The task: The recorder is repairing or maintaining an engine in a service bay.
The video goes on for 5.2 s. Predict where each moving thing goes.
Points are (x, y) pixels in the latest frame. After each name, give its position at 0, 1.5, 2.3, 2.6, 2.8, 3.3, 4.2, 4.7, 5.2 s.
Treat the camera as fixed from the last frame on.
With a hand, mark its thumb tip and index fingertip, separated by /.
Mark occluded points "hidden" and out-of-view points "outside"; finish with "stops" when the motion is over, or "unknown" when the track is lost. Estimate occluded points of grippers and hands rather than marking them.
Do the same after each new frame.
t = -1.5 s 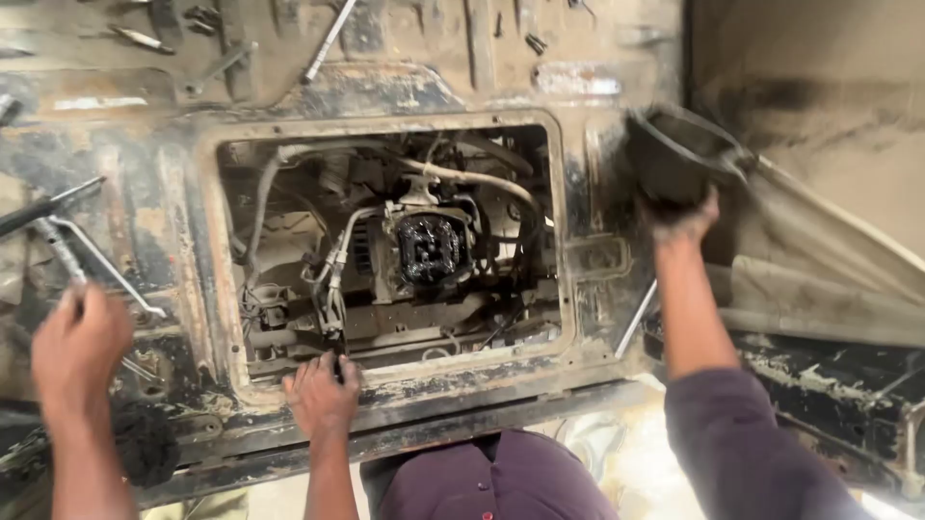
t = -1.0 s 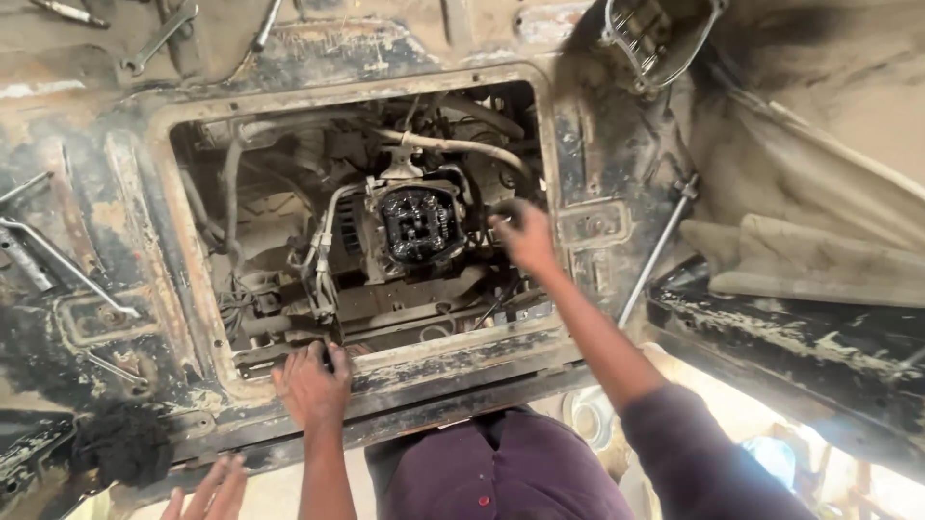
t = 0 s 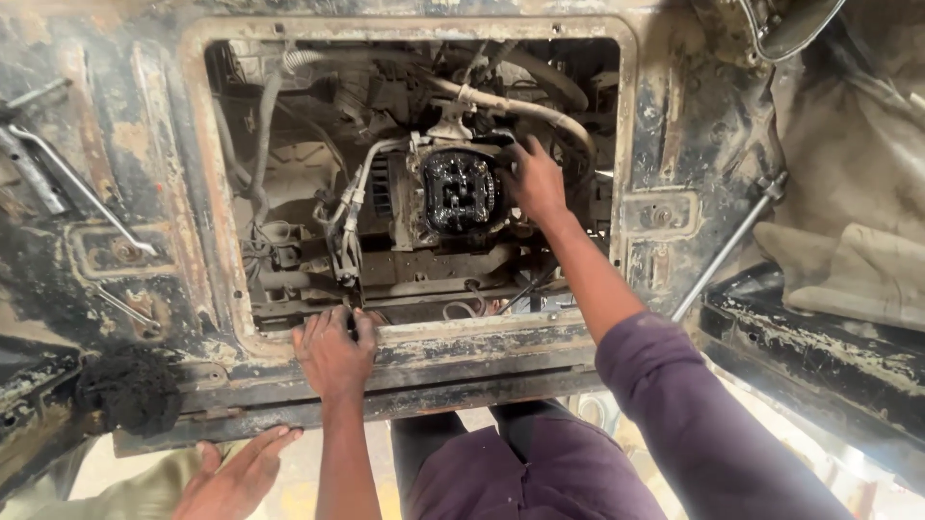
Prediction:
T-handle socket wrench: outside outside hidden hidden hidden hidden (623, 181) (589, 129) (554, 134)
left hand: (356, 312)/(348, 315) (359, 313)/(349, 312) (361, 303)/(347, 299) (365, 302)/(349, 300) (380, 301)/(350, 291) (378, 30)/(358, 7) (510, 272)/(498, 254) (397, 284)/(384, 291) (403, 281)/(388, 286)
right hand: (502, 168)/(513, 143) (532, 189)/(519, 186) (558, 219)/(568, 201) (594, 177)/(607, 156) (628, 145)/(655, 121) (629, 134)/(654, 110) (646, 173)/(638, 180) (567, 124)/(593, 139) (536, 135)/(561, 121)

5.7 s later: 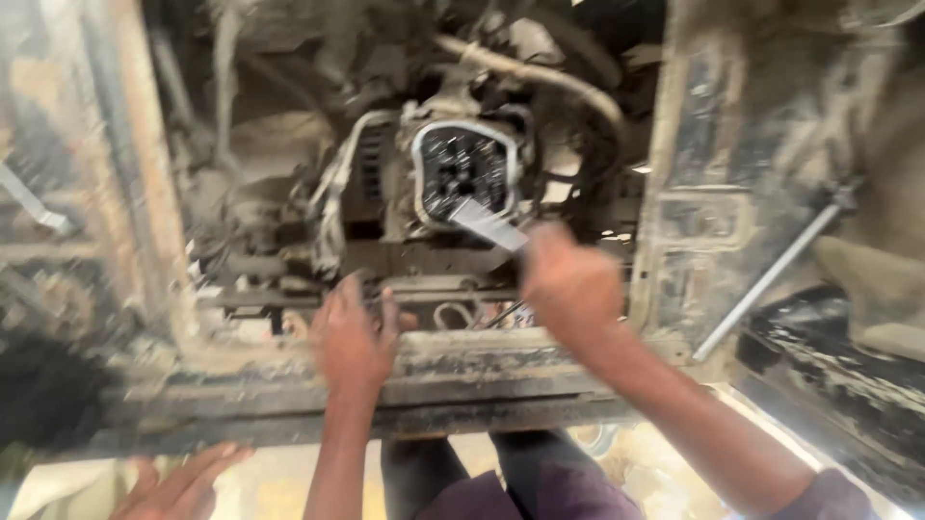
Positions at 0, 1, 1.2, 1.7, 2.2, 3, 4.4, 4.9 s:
T-handle socket wrench: (513, 243) (518, 150) (511, 163) (538, 169) (556, 143) hidden (569, 154) (558, 130)
left hand: (385, 289)/(360, 276) (520, 174)/(485, 155) (506, 172)/(483, 161) (548, 172)/(513, 185) (502, 178)/(512, 75) (607, 157)/(565, 117) (572, 113)/(561, 101) (506, 127)/(456, 103)
right hand: (536, 246)/(541, 245) (536, 127)/(554, 138) (529, 126)/(552, 138) (533, 139)/(560, 130) (614, 74)/(614, 76) (482, 149)/(476, 106) (554, 127)/(557, 127) unknown

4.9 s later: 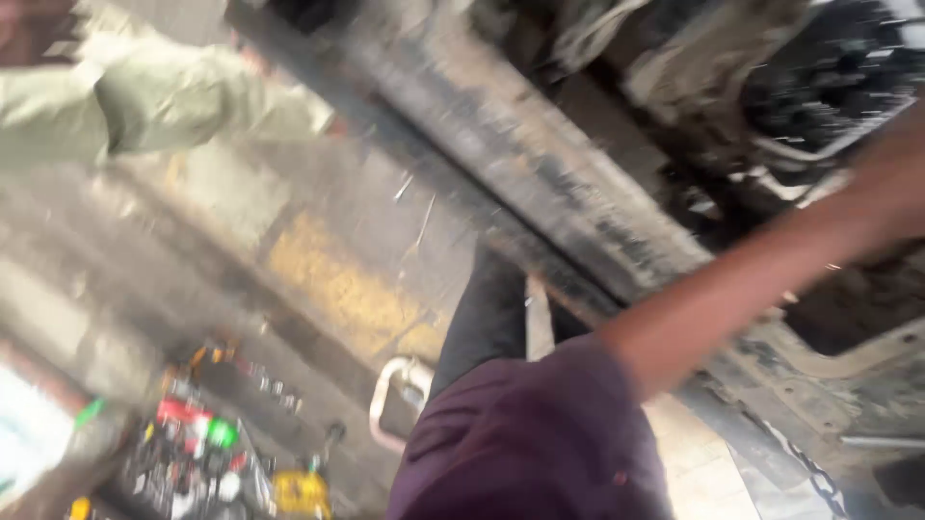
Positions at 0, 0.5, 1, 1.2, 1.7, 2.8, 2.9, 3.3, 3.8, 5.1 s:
left hand: outside outside outside/(856, 323) outside/(911, 204) outside outside outside outside outside outside

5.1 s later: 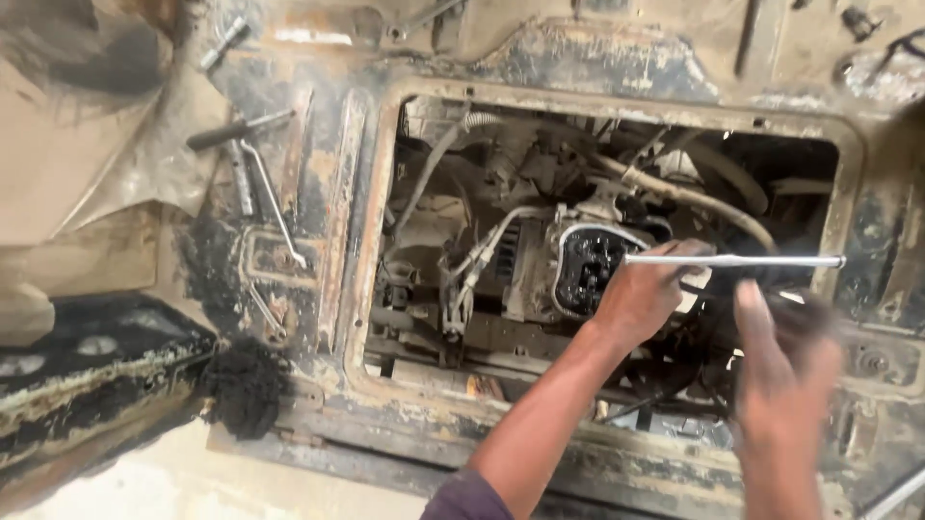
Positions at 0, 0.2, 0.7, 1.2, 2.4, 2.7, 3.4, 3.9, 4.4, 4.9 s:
T-handle socket wrench: (727, 261) (731, 257) (714, 269) (730, 246) (737, 259) (710, 244) (704, 239) (760, 242) (741, 262) (726, 258)
left hand: (673, 275)/(707, 252) (690, 265)/(711, 249) (666, 277)/(691, 249) (678, 269)/(704, 244) (715, 278)/(725, 260) (693, 250)/(722, 244) (701, 250)/(712, 240) (696, 265)/(715, 256) (709, 262)/(725, 240) (712, 265)/(719, 245)
right hand: (742, 287)/(781, 272) (708, 254)/(743, 229) (766, 280)/(806, 272) (732, 273)/(694, 258) (719, 274)/(722, 242) (810, 255)/(839, 234) (872, 294)/(887, 276) (767, 275)/(761, 262) (718, 373)/(752, 350) (694, 366)/(731, 337)

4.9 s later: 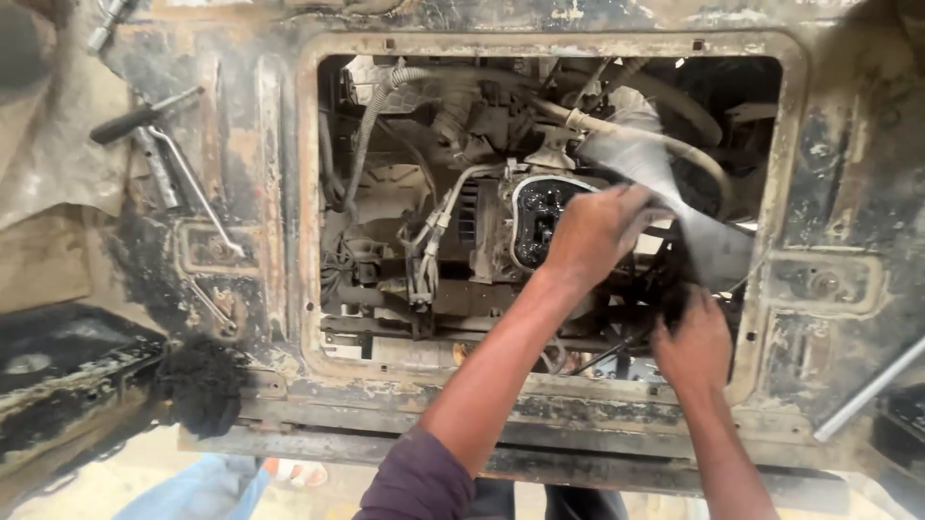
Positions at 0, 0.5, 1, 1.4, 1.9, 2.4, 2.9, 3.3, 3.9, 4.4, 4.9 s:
T-handle socket wrench: (673, 205) (681, 197) (667, 205) (639, 146) (658, 185) (625, 193) (460, 264) (375, 306) (395, 298) (406, 296) (391, 293)
left hand: (660, 215)/(665, 193) (636, 202)/(655, 191) (647, 222)/(673, 194) (625, 204)/(640, 176) (615, 235)/(647, 201) (658, 206)/(652, 191) (452, 242)/(479, 238) (352, 276)/(372, 288) (408, 282)/(414, 296) (368, 365)/(367, 345) (406, 286)/(400, 287)
right hand: (660, 317)/(693, 284) (649, 308)/(673, 281) (659, 311)/(685, 285) (648, 283)/(675, 282) (631, 299)/(653, 285) (609, 234)/(619, 206) (604, 215)/(608, 193) (606, 207)/(606, 212) (610, 217)/(606, 209) (637, 209)/(626, 198) (647, 203)/(651, 191)

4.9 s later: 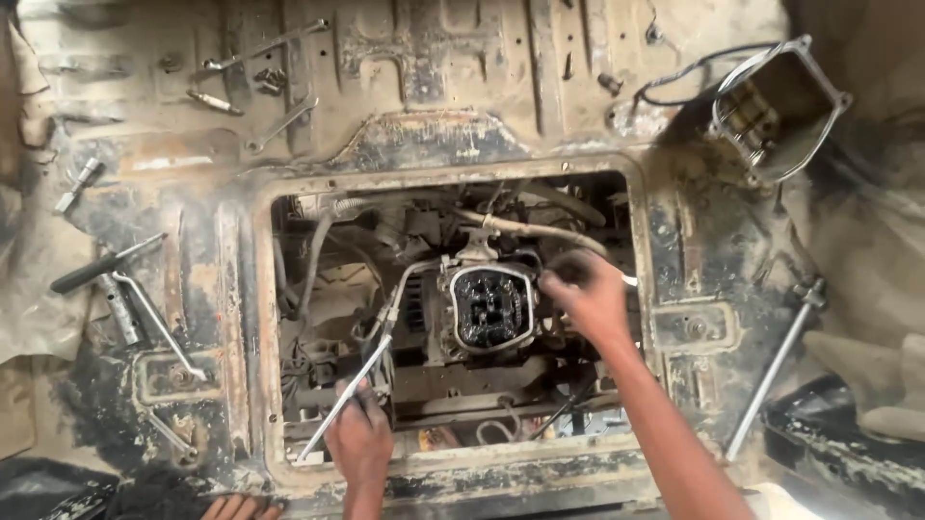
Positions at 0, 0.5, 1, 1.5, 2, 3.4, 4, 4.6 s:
T-handle socket wrench: (347, 396) (345, 406) (351, 405) (468, 397) (532, 329) (597, 344) (543, 345) (526, 323)
left hand: (360, 387)/(354, 388) (360, 389)/(355, 391) (366, 395)/(361, 400) (496, 375)/(506, 379) (560, 325)/(553, 326) (569, 340)/(555, 263) (530, 334)/(539, 321) (500, 332)/(495, 323)
right hand: (549, 281)/(550, 271) (618, 176)/(617, 168) (597, 418)/(599, 396) (605, 407)/(614, 401) (612, 406)/(619, 400) (582, 375)/(600, 357) (520, 377)/(549, 350) (537, 353)/(532, 323)

